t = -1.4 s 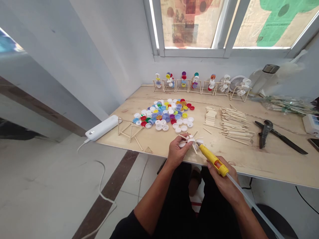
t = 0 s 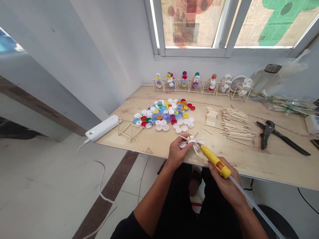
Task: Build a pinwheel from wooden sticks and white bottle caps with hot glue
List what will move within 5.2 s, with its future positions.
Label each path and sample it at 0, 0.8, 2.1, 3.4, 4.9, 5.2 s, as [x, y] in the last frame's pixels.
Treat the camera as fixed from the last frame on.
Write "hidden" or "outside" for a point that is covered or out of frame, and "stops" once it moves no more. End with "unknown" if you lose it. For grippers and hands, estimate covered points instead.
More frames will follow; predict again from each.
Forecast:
yellow hot glue gun: [215, 161] [216, 160] [215, 161] [216, 161] [221, 164] [222, 164]

